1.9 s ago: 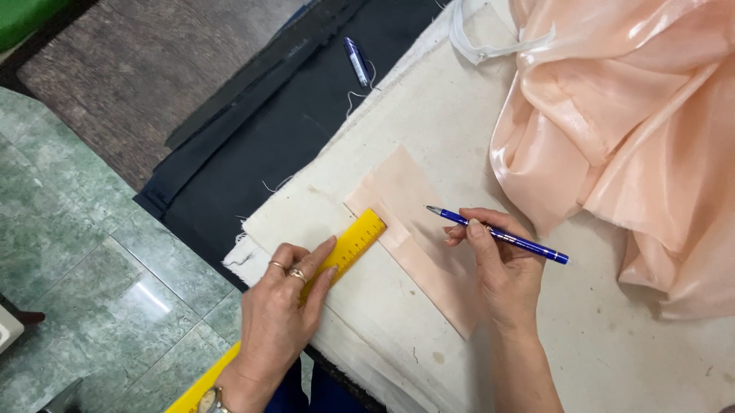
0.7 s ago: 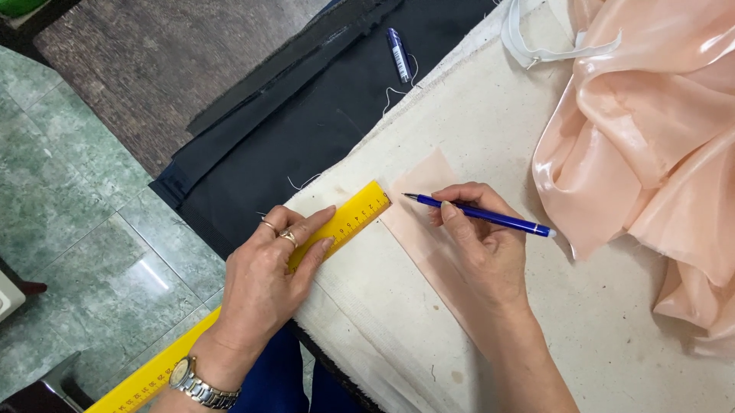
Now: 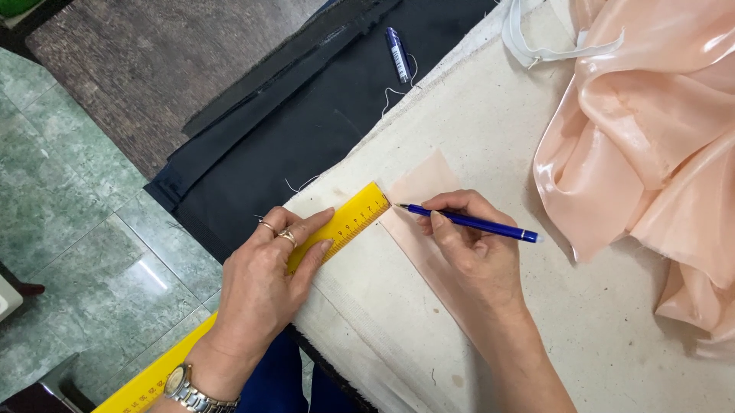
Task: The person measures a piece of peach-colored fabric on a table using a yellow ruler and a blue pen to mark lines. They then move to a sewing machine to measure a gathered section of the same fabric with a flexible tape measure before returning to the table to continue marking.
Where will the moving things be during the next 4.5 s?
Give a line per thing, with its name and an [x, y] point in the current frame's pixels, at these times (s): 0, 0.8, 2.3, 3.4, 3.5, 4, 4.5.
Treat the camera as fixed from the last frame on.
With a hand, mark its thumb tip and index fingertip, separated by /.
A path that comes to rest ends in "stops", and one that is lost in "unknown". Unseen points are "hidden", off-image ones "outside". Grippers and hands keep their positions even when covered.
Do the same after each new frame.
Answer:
yellow ruler: [299, 259] [300, 263] [310, 285] stops
blue pen: [470, 221] [463, 214] [482, 227] [480, 231] [481, 230] [482, 230] [469, 224]
left hand: [326, 244]/[326, 210] [326, 246]/[329, 215] [338, 268]/[342, 235] stops
right hand: [431, 214]/[422, 208] [425, 212]/[417, 204] [440, 226]/[441, 215] [445, 228]/[441, 218] [445, 227]/[441, 217] [445, 227]/[441, 217] [436, 224]/[430, 214]

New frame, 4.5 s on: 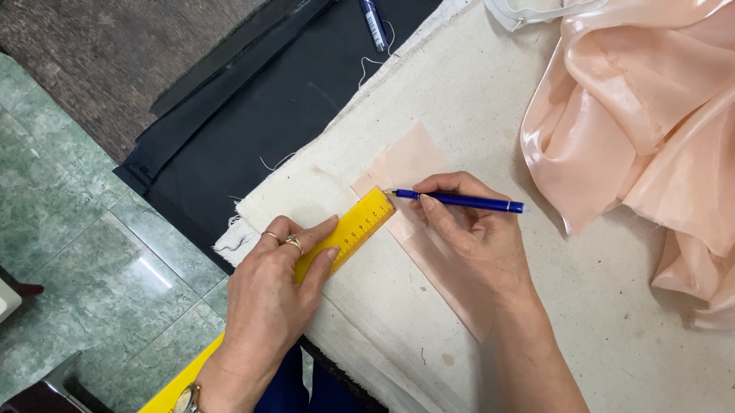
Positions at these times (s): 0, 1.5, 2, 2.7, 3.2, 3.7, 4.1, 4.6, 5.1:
yellow ruler: [303, 271] [321, 290] [320, 290] [322, 290] [318, 295] [336, 310] stops
blue pen: [457, 200] [494, 222] [491, 223] [481, 226] [501, 238] [505, 243] [504, 243] [501, 245] [493, 246]
left hand: [328, 250]/[332, 218] [347, 274]/[350, 238] [346, 270]/[349, 237] [345, 274]/[348, 239] [343, 278]/[347, 242] [360, 294]/[362, 257] stops
right hand: [422, 202]/[417, 192] [461, 218]/[452, 211] [456, 218]/[448, 210] [445, 225]/[437, 223] [468, 235]/[457, 232] [472, 240]/[463, 232] [470, 239]/[462, 232] [467, 241]/[459, 235] [457, 243]/[447, 238]

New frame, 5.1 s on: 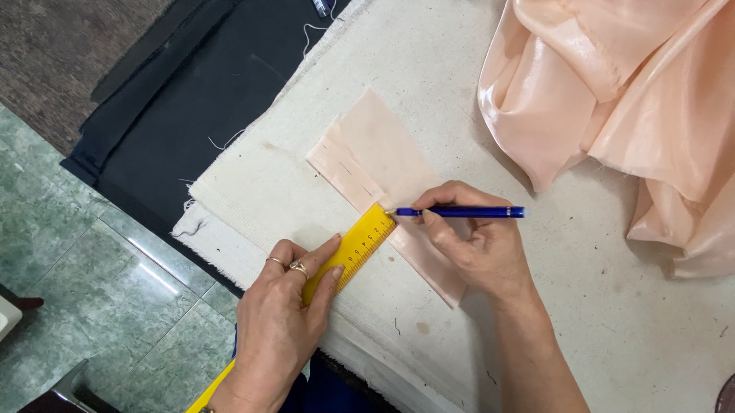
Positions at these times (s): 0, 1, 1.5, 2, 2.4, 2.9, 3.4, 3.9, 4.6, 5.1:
yellow ruler: [310, 289] [308, 290] [324, 304] [324, 303] [326, 303] [327, 302] [342, 316] [342, 315] [342, 315] [204, 274]
blue pen: [457, 211] [481, 226] [480, 227] [480, 228] [469, 231] [488, 242] [498, 245] [497, 245] [490, 249] [561, 305]
left hand: [334, 270]/[335, 236] [331, 272]/[332, 236] [345, 287]/[344, 249] [345, 288]/[344, 250] [347, 288]/[345, 251] [348, 287]/[346, 252] [362, 299]/[361, 262] [361, 297]/[361, 260] [361, 298]/[359, 261] [208, 246]/[183, 250]
right hand: [421, 211]/[413, 208] [447, 223]/[438, 221] [449, 225]/[440, 217] [448, 227]/[439, 220] [437, 231]/[427, 227] [458, 241]/[444, 239] [465, 243]/[455, 236] [464, 243]/[453, 236] [459, 250]/[447, 246] [525, 293]/[507, 280]

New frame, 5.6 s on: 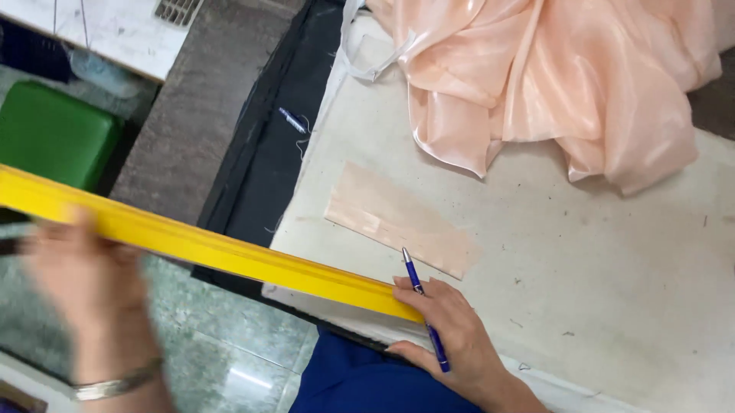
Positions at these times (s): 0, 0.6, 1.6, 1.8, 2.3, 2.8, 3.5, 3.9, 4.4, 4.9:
yellow ruler: [195, 243] [362, 264] [357, 228] [356, 228] [359, 226] [359, 228] [358, 227] [358, 226] [360, 230] [359, 233]
blue pen: [426, 310] [449, 304] [474, 289] [474, 289] [474, 286] [475, 288] [474, 288] [481, 283] [370, 218] [361, 211]
left hand: [76, 211]/[72, 219] [284, 253]/[290, 213] [309, 221]/[316, 194] [310, 220]/[317, 193] [309, 216]/[315, 191] [307, 216]/[317, 200] [307, 216]/[315, 205] [308, 215]/[315, 206] [329, 258]/[344, 223] [343, 275]/[360, 232]
right hand: [394, 341]/[397, 290] [420, 308]/[427, 286] [443, 282]/[455, 267] [443, 283]/[455, 267] [441, 279]/[457, 266] [442, 282]/[456, 267] [444, 281]/[457, 266] [451, 275]/[463, 260] [354, 213]/[350, 206] [344, 205]/[341, 202]

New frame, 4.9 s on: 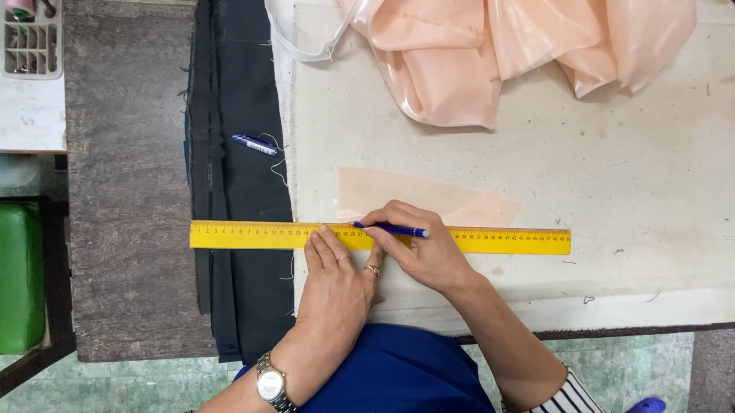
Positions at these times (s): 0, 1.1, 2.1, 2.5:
yellow ruler: [380, 239] [376, 238] [363, 239] [372, 241]
blue pen: [390, 228] [456, 231] [532, 233] [531, 238]
left hand: [382, 290]/[381, 237] [381, 290]/[382, 238] [343, 264]/[358, 239] [311, 250]/[308, 220]
right hand: [371, 230]/[362, 226] [431, 228]/[426, 228] [514, 222]/[500, 217] [511, 232]/[501, 214]

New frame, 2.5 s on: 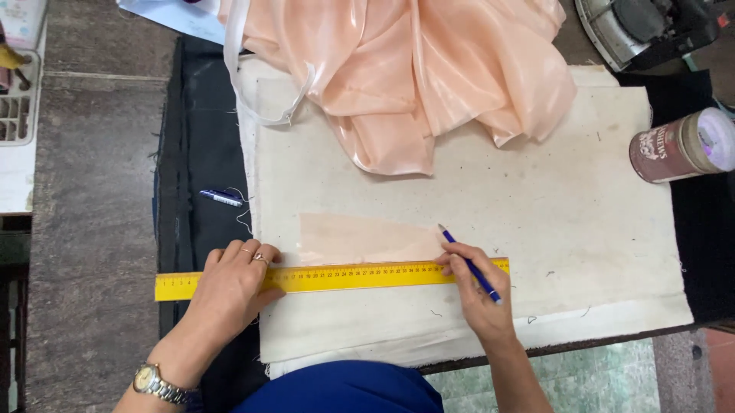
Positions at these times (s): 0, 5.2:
right hand: [453, 260]/[444, 245] outside

